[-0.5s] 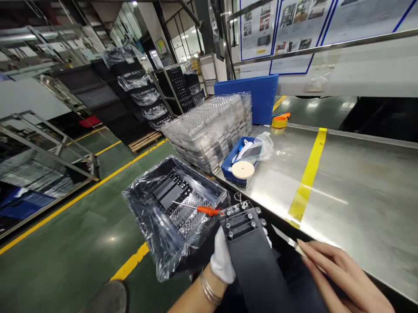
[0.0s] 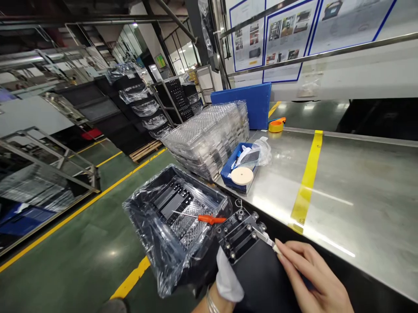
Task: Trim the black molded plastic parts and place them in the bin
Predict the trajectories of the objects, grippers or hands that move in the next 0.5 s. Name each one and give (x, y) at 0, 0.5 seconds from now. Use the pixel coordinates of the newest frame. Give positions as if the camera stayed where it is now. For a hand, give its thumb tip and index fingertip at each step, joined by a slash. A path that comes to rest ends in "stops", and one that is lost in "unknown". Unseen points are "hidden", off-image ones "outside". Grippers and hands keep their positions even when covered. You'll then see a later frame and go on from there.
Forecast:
silver utility knife: (275, 247) (285, 241)
right hand: (285, 263)/(277, 246) (297, 261)/(289, 242)

